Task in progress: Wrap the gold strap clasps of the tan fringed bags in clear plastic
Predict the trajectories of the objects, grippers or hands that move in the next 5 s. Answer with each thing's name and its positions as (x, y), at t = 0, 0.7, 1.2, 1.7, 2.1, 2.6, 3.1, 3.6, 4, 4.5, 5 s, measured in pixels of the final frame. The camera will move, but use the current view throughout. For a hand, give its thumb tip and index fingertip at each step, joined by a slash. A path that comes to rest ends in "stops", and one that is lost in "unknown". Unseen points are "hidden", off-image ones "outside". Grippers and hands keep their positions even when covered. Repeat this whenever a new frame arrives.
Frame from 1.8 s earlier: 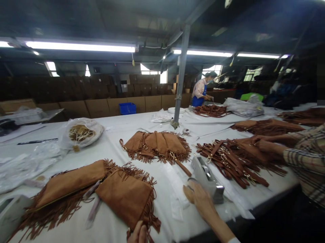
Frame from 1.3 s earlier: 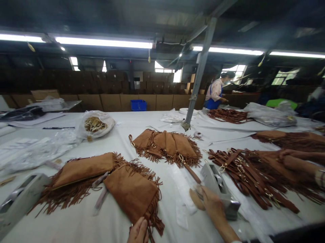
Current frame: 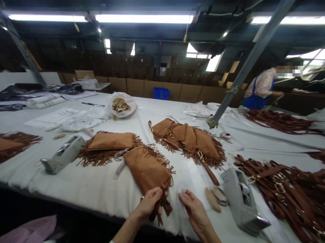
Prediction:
clear plastic sleeve: (186, 189) (184, 192) (183, 189) (177, 189) (176, 188) (195, 183) (190, 174) (185, 171) (183, 181) (180, 183) (168, 177)
left hand: (163, 187)/(166, 195) (164, 185)/(165, 195) (164, 196)/(166, 209) (164, 197)/(166, 208) (163, 201)/(160, 180) (177, 199)/(177, 180) (166, 192)/(166, 199) (163, 195)/(166, 194) (162, 195)/(165, 191) (158, 196)/(160, 189) (158, 193)/(160, 194)
right hand: (180, 195)/(182, 189) (175, 196)/(176, 201) (177, 187)/(178, 191) (175, 188)/(172, 191) (171, 191)/(168, 196) (182, 184)/(181, 185) (175, 183)/(174, 185) (172, 184)/(171, 185) (165, 189)/(164, 195) (159, 191)/(159, 193) (160, 196)/(160, 190)

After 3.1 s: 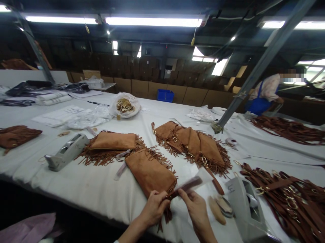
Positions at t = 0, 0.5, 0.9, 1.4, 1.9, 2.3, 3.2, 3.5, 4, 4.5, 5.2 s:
clear plastic sleeve: (194, 182) (188, 177) (186, 188) (182, 190) (170, 183) (172, 186) (170, 186) (170, 187) stops
left hand: (167, 198)/(167, 206) (164, 201)/(167, 200) (163, 202)/(166, 197) (159, 202)/(161, 195) (159, 199)/(161, 200) (156, 200)/(157, 205) (157, 202)/(157, 193) (157, 202)/(157, 207) (159, 204)/(160, 207) (157, 201)/(160, 205) (159, 201)/(163, 196)
right hand: (178, 190)/(176, 192) (175, 190)/(173, 191) (166, 196)/(165, 202) (160, 196)/(159, 198) (161, 202)/(161, 195) (164, 192)/(164, 199) (162, 197)/(162, 195) (164, 201)/(161, 202) (163, 201)/(164, 202) (164, 200)/(165, 201) (165, 198)/(166, 203)

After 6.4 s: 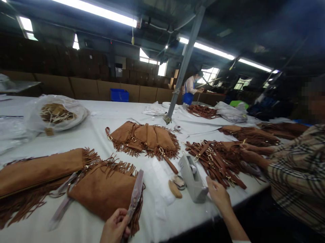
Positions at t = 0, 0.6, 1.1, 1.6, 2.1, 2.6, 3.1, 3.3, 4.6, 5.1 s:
clear plastic sleeve: (136, 192) (136, 192) (135, 192) (137, 189) (140, 185) (140, 183) (139, 183) (138, 185) (121, 185) (127, 185)
piece of clear tape: hidden (205, 186) (209, 205) (177, 207) (126, 210) (126, 209) (125, 210) (124, 211) hidden hidden
left hand: (131, 212)/(129, 215) (130, 213)/(129, 216) (131, 213)/(129, 216) (129, 207)/(126, 211) (127, 209)/(126, 211) (125, 210)/(125, 205) (125, 208)/(127, 207) (124, 207)/(125, 207) (116, 211)/(117, 216) (119, 210)/(112, 207)
right hand: (206, 177)/(205, 181) (209, 187)/(208, 189) (208, 199)/(206, 201) (178, 209)/(178, 211) (125, 211)/(125, 220) (127, 205)/(129, 218) (124, 213)/(126, 220) (127, 211)/(128, 208) (117, 212)/(119, 196) (114, 207)/(114, 201)

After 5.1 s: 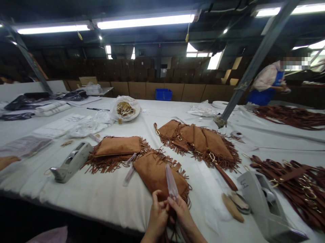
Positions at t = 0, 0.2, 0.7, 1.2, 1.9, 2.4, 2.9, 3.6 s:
tan fringed bag with wrist strap: (160, 175) (160, 177) (159, 181) stops
clear plastic sleeve: (172, 183) (176, 182) outside outside (170, 239) stops
left hand: (172, 202)/(164, 196) (173, 203)/(165, 196) (154, 211)/(153, 207) (164, 234)/outside (157, 219)/(159, 207) (171, 213)/(176, 210) (171, 211)/(173, 212) (171, 210)/(173, 214)
right hand: (168, 197)/(165, 192) (171, 199)/(167, 197) outside/(173, 240) outside/(170, 241) (162, 210)/(160, 212) (175, 206)/(173, 207) (249, 213)/(245, 198) (215, 204)/(212, 201)

